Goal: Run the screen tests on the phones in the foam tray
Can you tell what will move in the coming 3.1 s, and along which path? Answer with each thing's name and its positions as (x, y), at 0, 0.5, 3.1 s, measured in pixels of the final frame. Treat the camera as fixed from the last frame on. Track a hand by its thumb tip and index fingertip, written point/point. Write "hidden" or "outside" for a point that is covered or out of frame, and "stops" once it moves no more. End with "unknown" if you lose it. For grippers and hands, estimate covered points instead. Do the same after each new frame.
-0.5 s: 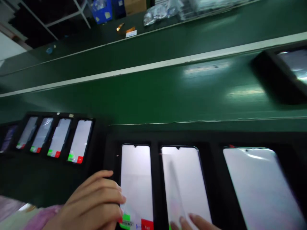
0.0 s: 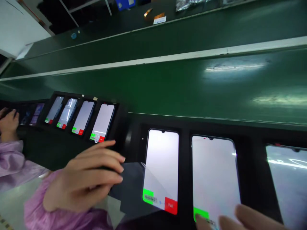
left hand: (109, 176)/(119, 183) (132, 135)/(141, 130) (150, 207)/(157, 200)

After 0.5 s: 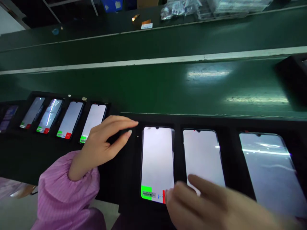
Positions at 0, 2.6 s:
left hand: (128, 131)/(137, 125) (149, 200)/(156, 191)
right hand: (175, 198)/(173, 206) outside

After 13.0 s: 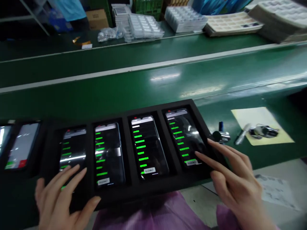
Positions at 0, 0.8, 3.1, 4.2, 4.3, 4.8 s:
left hand: (90, 188)/(82, 171) (110, 199)/(101, 168) (100, 131)/(102, 119) unknown
right hand: (209, 168)/(194, 155) (165, 176)/(152, 166) (141, 118)/(137, 113) (221, 128)/(216, 129) (220, 134)/(215, 134) (220, 178)/(195, 165)

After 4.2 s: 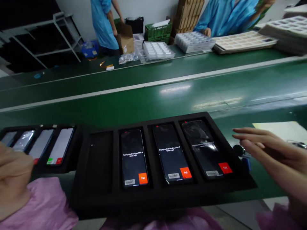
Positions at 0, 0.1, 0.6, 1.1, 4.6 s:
right hand: (241, 140)/(237, 141) (242, 146)/(237, 146) (247, 189)/(219, 175) (247, 194)/(218, 175) (182, 140)/(176, 134)

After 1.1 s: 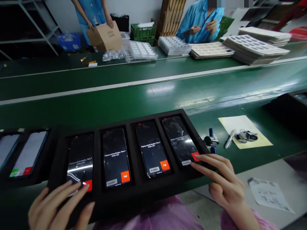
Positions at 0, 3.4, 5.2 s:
black foam tray: (134, 156) (134, 156) (127, 117)
black smartphone: (80, 165) (80, 165) (83, 122)
black smartphone: (116, 157) (116, 157) (112, 119)
black smartphone: (152, 148) (152, 148) (142, 115)
left hand: (86, 193)/(83, 185) (74, 160)/(75, 150) (68, 147)/(57, 131)
right hand: (210, 176)/(190, 164) (161, 135)/(156, 130) unknown

